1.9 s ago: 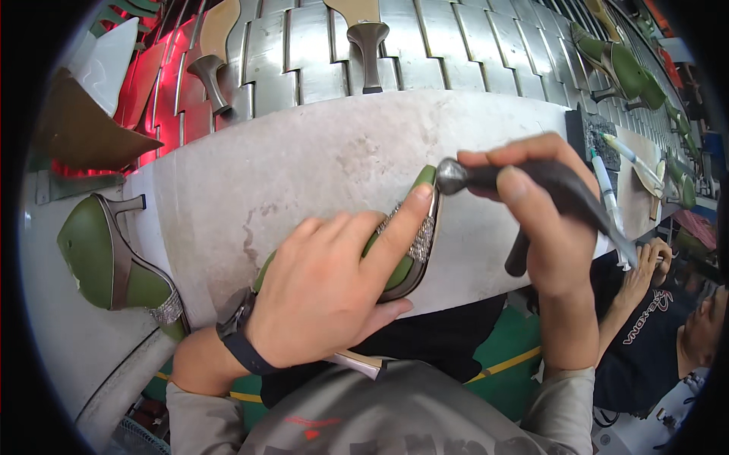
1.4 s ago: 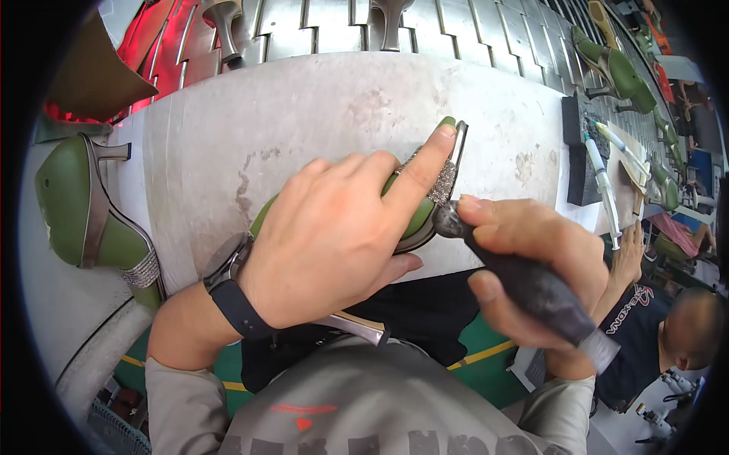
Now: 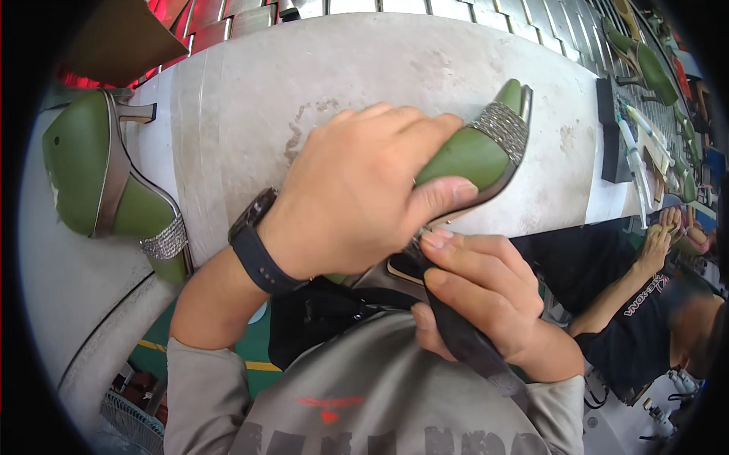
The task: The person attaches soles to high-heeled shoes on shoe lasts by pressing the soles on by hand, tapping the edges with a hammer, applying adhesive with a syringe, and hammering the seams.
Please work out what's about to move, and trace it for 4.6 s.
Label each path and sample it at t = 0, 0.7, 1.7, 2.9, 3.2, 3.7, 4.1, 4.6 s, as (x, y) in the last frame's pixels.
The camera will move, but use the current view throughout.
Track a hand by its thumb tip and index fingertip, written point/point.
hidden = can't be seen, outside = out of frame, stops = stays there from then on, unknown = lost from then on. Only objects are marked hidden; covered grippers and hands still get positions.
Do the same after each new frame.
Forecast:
silver high-heeled sandal on green last: (416, 191) (411, 196) (609, 193) (406, 184) (395, 178) (390, 170) (395, 175) (390, 165)
dark cobbler's hammer: (467, 336) (535, 267) (568, 167) (527, 320) (565, 303) (537, 325) (487, 375) (560, 280)
left hand: (451, 184)/(455, 121) (462, 176)/(456, 109) (592, 249)/(678, 106) (447, 253)/(469, 218) (437, 246)/(448, 214) (432, 236)/(449, 219) (433, 232)/(458, 214) (435, 248)/(453, 224)
right hand: (419, 289)/(435, 264) (493, 253)/(511, 211) (564, 132)/(548, 117) (499, 312)/(501, 284) (544, 302)/(544, 260) (485, 312)/(500, 290) (450, 356)/(460, 340) (528, 274)/(537, 236)

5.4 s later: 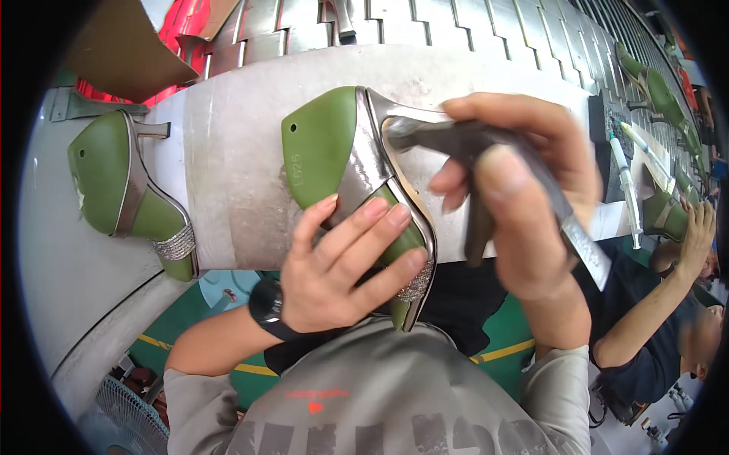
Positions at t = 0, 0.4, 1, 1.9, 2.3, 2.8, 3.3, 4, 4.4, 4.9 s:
silver high-heeled sandal on green last: (364, 193) (366, 192) (366, 192) (370, 198) (371, 202) (377, 195) (368, 188) (388, 205) stops
dark cobbler's hammer: (490, 165) (503, 158) (497, 139) (592, 190) (599, 245) (601, 320) (527, 162) stops
adhesive syringe with green tip: (623, 168) (623, 168) hidden hidden hidden hidden hidden (447, 257) (440, 249) (445, 267)
left hand: (385, 259)/(407, 237) (372, 258)/(364, 116) (379, 253)/(369, 115) (370, 257)/(373, 118) (372, 252)/(366, 112) (379, 242)/(370, 107) (363, 91)/(368, 77) (398, 105)/(401, 90) (394, 106)/(399, 89) (393, 105)/(394, 90)
right hand: (496, 146)/(473, 118) (520, 92)/(484, 110) (491, 52)/(472, 91) (656, 163)/(608, 141) (639, 254)/(630, 186) (649, 356)/(656, 311) (587, 202)/(591, 183) (465, 426)/(458, 274) (467, 391)/(450, 263) (503, 398)/(467, 285)

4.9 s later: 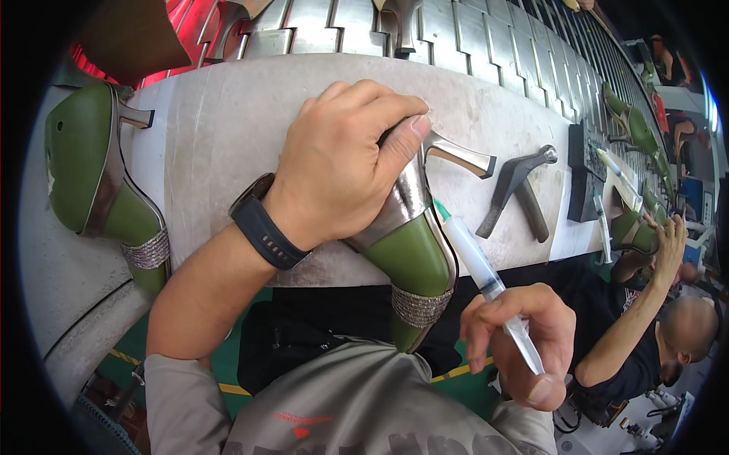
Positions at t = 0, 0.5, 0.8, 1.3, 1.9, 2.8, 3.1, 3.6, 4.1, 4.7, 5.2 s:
silver high-heeled sandal on green last: (396, 218) (397, 217) (396, 217) (405, 214) (391, 214) (395, 219) (396, 220) (394, 220) (397, 230) (158, 142) (141, 163)
adhesive syringe with green tip: (483, 275) (484, 293) (481, 289) (490, 304) (603, 192) stops
silver high-heeled sandal on green last: (105, 188) (105, 188) (105, 188) (105, 188) (105, 188) (105, 188) (105, 188) (105, 188) (105, 188) (105, 188) (54, 222)
left hand: (418, 120)/(414, 106) (413, 118)/(412, 104) (415, 120)/(411, 105) (422, 119)/(422, 106) (407, 114)/(409, 106) (414, 118)/(413, 106) (411, 118)/(413, 106) (407, 112)/(406, 101) (297, 159)/(290, 108) (175, 130)/(137, 95) (62, 190)/(41, 181)
right hand: (535, 391)/(483, 296) (538, 406)/(493, 318) (519, 402)/(481, 316) (534, 430)/(486, 329) (632, 197)/(606, 170) (407, 297)/(438, 195) (406, 302)/(434, 180) (399, 314)/(444, 220) (438, 293)/(452, 216) (494, 180)/(514, 149) (495, 176)/(510, 145)

